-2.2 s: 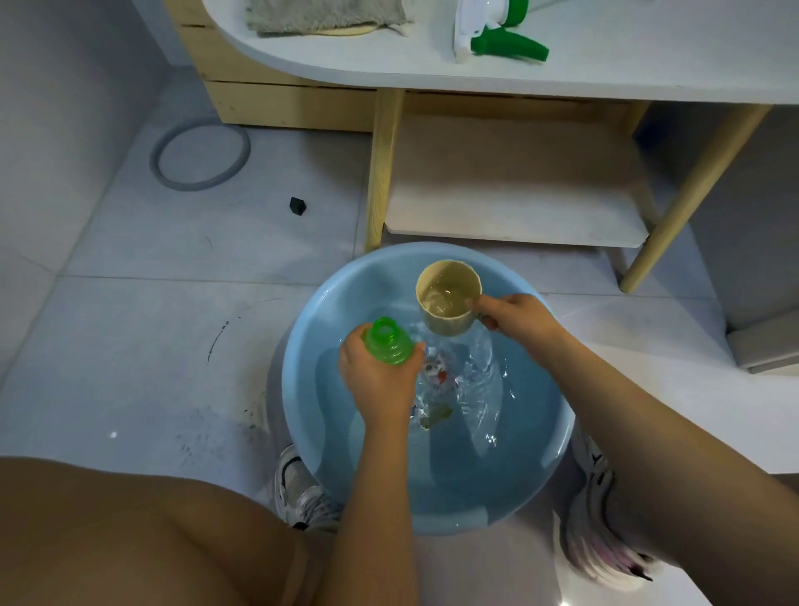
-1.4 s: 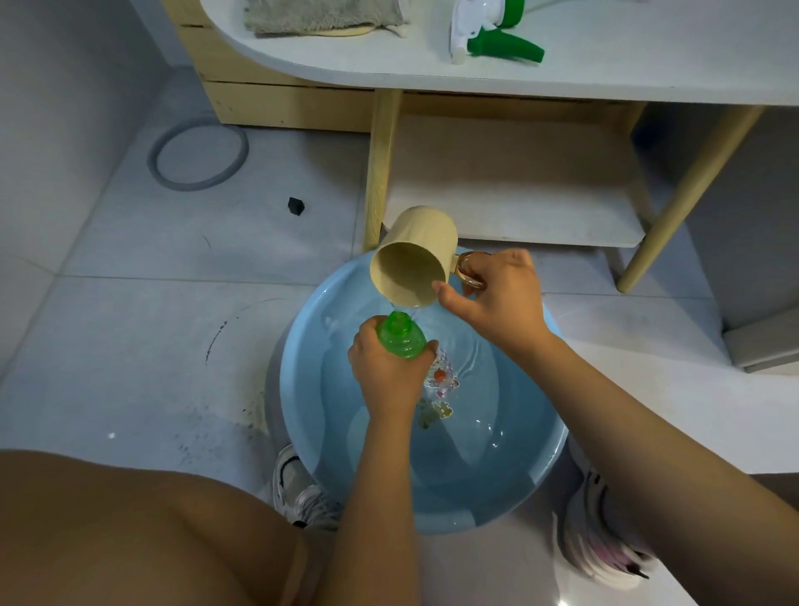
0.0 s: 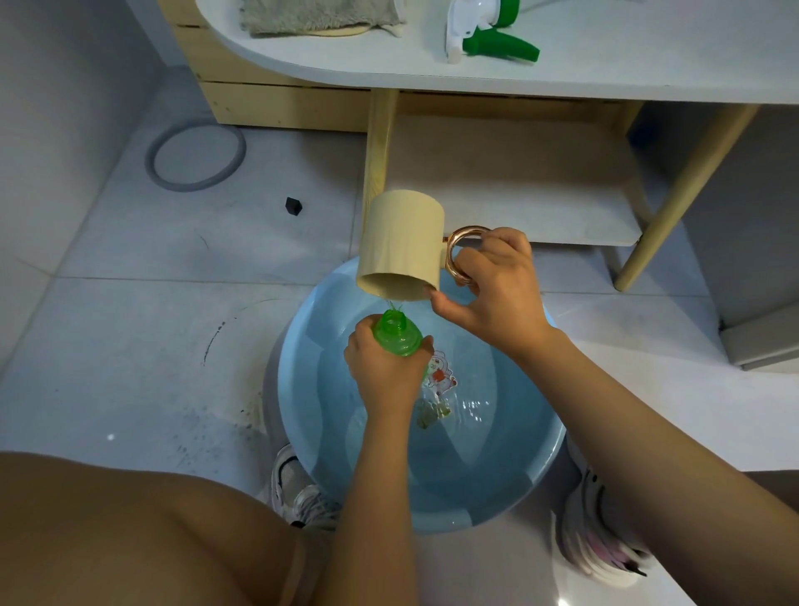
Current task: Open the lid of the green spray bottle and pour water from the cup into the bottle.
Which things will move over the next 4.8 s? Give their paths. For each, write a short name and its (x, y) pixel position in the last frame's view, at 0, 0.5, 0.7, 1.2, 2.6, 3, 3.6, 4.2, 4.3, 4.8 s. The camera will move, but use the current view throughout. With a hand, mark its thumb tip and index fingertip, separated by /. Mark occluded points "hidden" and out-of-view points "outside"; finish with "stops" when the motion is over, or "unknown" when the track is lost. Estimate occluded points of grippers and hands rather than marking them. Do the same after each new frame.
green ribbed spray bottle: (398, 340) (396, 344) (387, 345) (382, 346) (401, 345) stops
beige cup with gold ring handle: (402, 245) (458, 297) (474, 326) (444, 366) (402, 261) (399, 259) (394, 253) (390, 252) (389, 252) (396, 252)
left hand: (435, 336)/(388, 319) (432, 342)/(390, 327) (423, 342)/(382, 326) (416, 342)/(374, 326) (434, 339)/(394, 323) stops
right hand: (428, 280)/(464, 277) (459, 311)/(490, 339) (502, 380)/(495, 375) (456, 365)/(481, 379) (428, 282)/(474, 286) (424, 283)/(466, 284) (423, 279)/(464, 277) (421, 280)/(458, 275) (420, 282)/(457, 274) (424, 280)/(464, 279)

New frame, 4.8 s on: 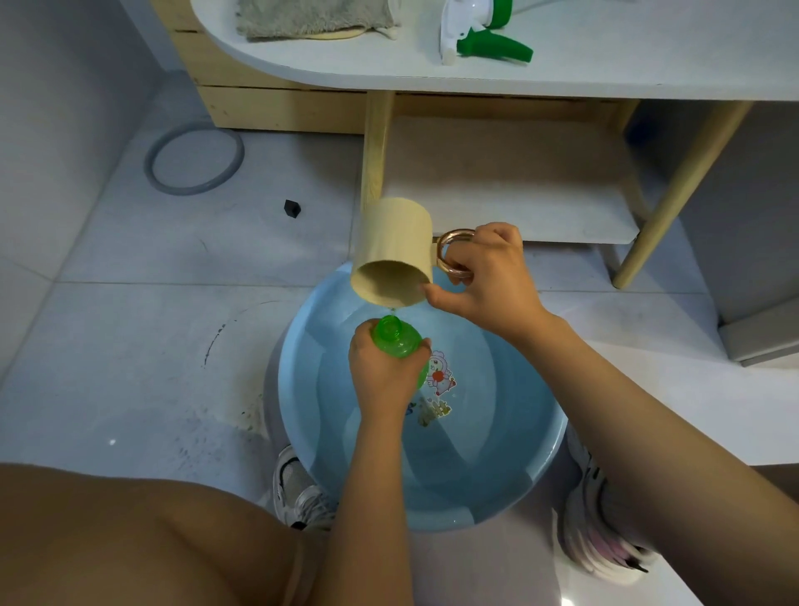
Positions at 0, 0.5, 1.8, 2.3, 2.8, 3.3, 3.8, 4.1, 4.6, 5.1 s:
green ribbed spray bottle: (399, 345) (385, 345) (399, 347) (398, 346) (396, 347) (395, 347) (395, 346) (393, 349) (386, 353) (394, 353)
beige cup with gold ring handle: (393, 252) (468, 330) (399, 270) (394, 261) (387, 259) (382, 261) (401, 247) (463, 298) (454, 362) (436, 291)
left hand: (431, 337)/(392, 323) (416, 339)/(381, 326) (431, 340)/(393, 323) (431, 339)/(392, 324) (429, 338)/(388, 326) (428, 337)/(388, 322) (426, 339)/(394, 326) (427, 343)/(392, 327) (416, 348)/(384, 335) (421, 349)/(388, 332)
right hand: (421, 280)/(461, 278) (484, 348)/(490, 362) (420, 290)/(469, 291) (420, 287)/(460, 284) (418, 286)/(457, 280) (418, 287)/(452, 276) (425, 277)/(464, 276) (470, 304)/(491, 321) (458, 364)/(481, 378) (458, 295)/(495, 306)

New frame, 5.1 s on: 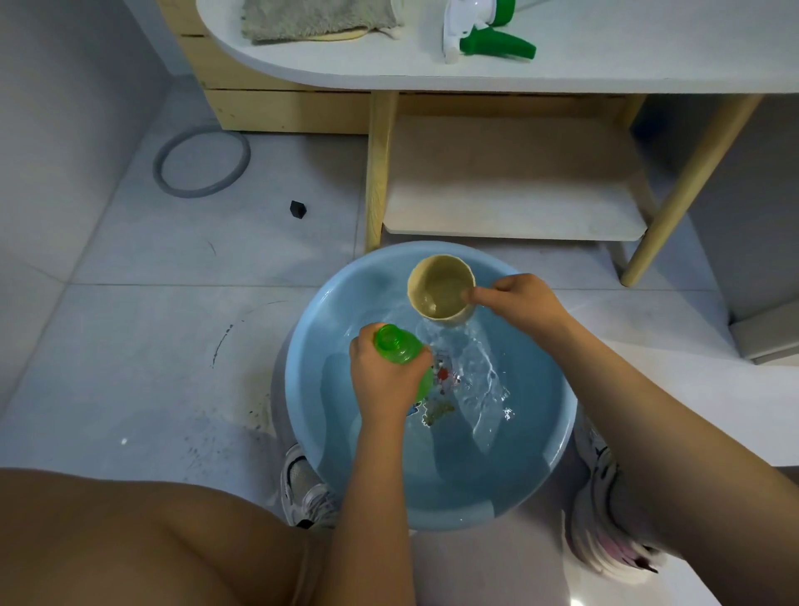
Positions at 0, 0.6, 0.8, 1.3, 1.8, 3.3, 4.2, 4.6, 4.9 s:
green ribbed spray bottle: (401, 352) (407, 352) (407, 351) (405, 352) (406, 351) (406, 351) (531, 69) outside outside
beige cup with gold ring handle: (442, 290) (406, 278) (405, 274) (401, 268) (398, 262) (469, 310) outside outside outside
left hand: (427, 348)/(394, 331) (437, 343)/(403, 328) (437, 344)/(403, 329) (437, 343)/(400, 327) (435, 343)/(401, 328) (428, 344)/(404, 332) outside outside outside
right hand: (464, 294)/(501, 304) (429, 293)/(471, 295) (428, 291)/(471, 292) (426, 289)/(467, 287) (424, 286)/(464, 281) (480, 311)/(506, 327) outside outside outside

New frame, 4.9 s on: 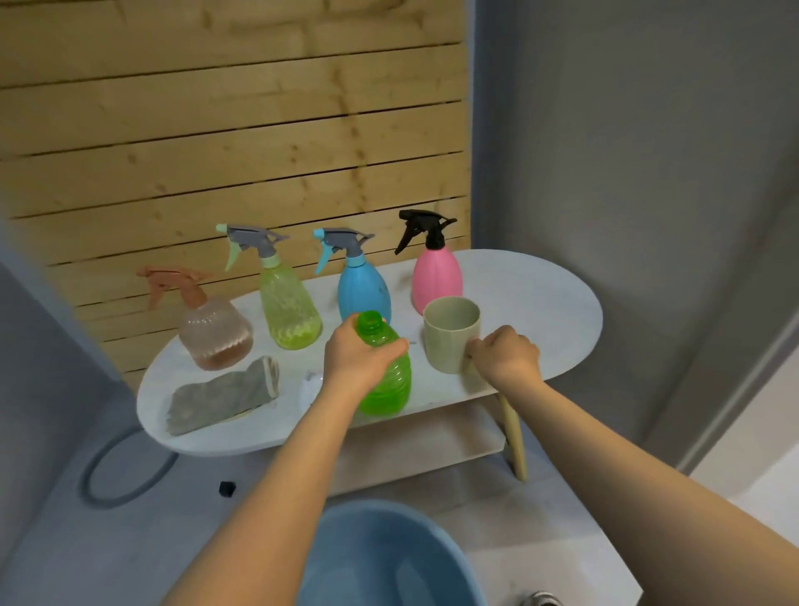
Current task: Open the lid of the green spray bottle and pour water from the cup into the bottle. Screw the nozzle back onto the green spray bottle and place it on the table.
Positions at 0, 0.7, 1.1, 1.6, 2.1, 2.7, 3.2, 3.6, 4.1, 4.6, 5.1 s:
white and green spray nozzle: (313, 389) (313, 389) (333, 382) (301, 373) (248, 418) (252, 314) (259, 244) (267, 261) (349, 289) (357, 289) (362, 291)
left hand: (406, 339)/(387, 322) (414, 368)/(367, 314) (344, 377)/(333, 354) (311, 365)/(304, 349) (250, 380)/(258, 380) (267, 305)/(271, 298) (265, 246)/(269, 233) (276, 265)/(278, 254) (357, 290)/(351, 280) (365, 295)/(339, 269) (353, 296)/(353, 291)
right hand: (477, 337)/(484, 354) (432, 341)/(422, 330) (406, 340)/(418, 337) (399, 341)/(406, 334) (321, 330)/(303, 300) (372, 294)/(372, 292) (376, 275)/(372, 273) (370, 286)/(370, 288) (385, 293)/(373, 262) (372, 290)/(376, 282) (373, 304)/(370, 301)

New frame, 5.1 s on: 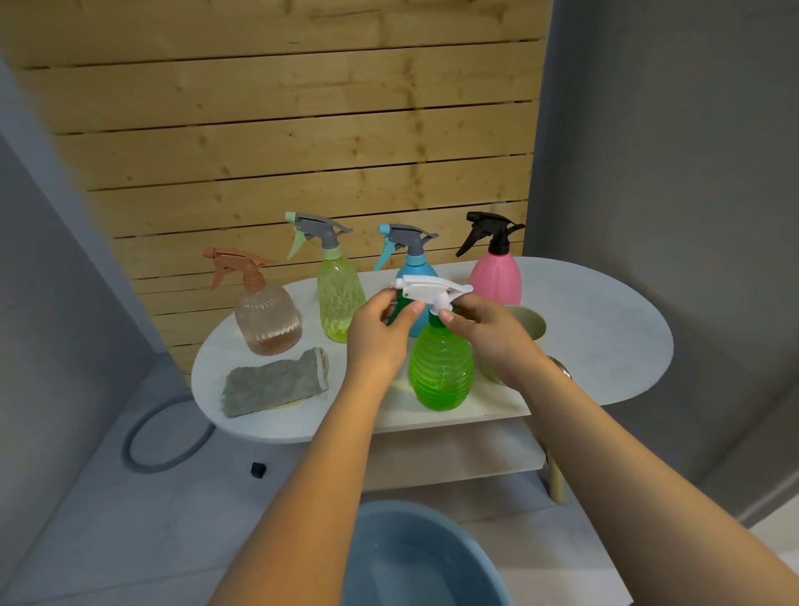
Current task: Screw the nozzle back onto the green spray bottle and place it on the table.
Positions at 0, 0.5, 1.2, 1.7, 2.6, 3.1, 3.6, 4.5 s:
white and green spray nozzle: (432, 295) (435, 297) (442, 294) (451, 296) (446, 298) (449, 308) (437, 293) (443, 306)
left hand: (416, 298)/(416, 292) (419, 317)/(385, 290) (437, 335)/(426, 304) (441, 348)/(419, 314) (436, 323)/(433, 307) (451, 357)/(424, 324) stops
right hand: (437, 308)/(431, 304) (431, 319)/(437, 304) (443, 320)/(432, 300) (430, 318)/(432, 300) (474, 288)/(476, 263) (433, 283)/(429, 292) (421, 284)/(440, 281) (431, 287)/(422, 296)

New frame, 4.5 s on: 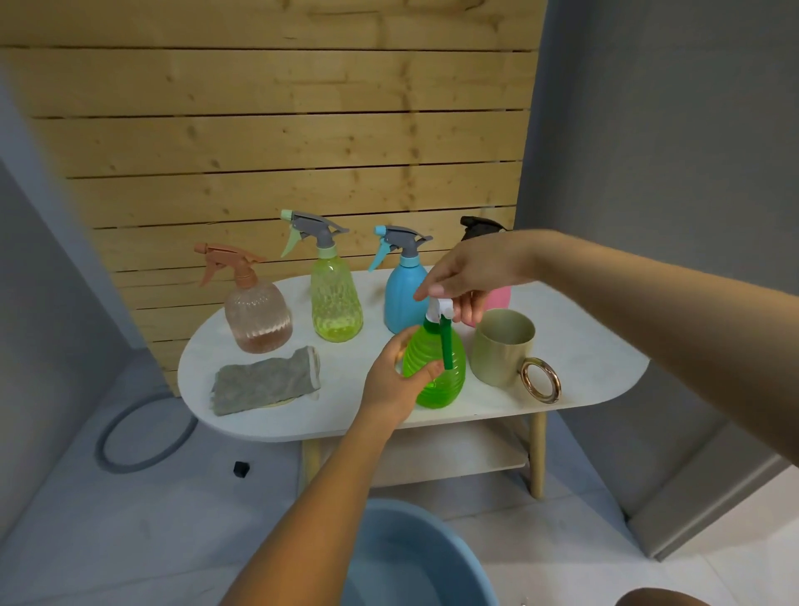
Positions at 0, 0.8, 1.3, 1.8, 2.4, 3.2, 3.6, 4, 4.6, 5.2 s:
right hand: (429, 290)/(419, 299) (435, 300)/(409, 275) (418, 292)/(419, 299) (423, 305)/(438, 298) (444, 301)/(449, 279) (401, 296)/(454, 286) (417, 270)/(397, 270) (428, 306)/(455, 272) (437, 307)/(420, 305) (436, 325)/(424, 309)

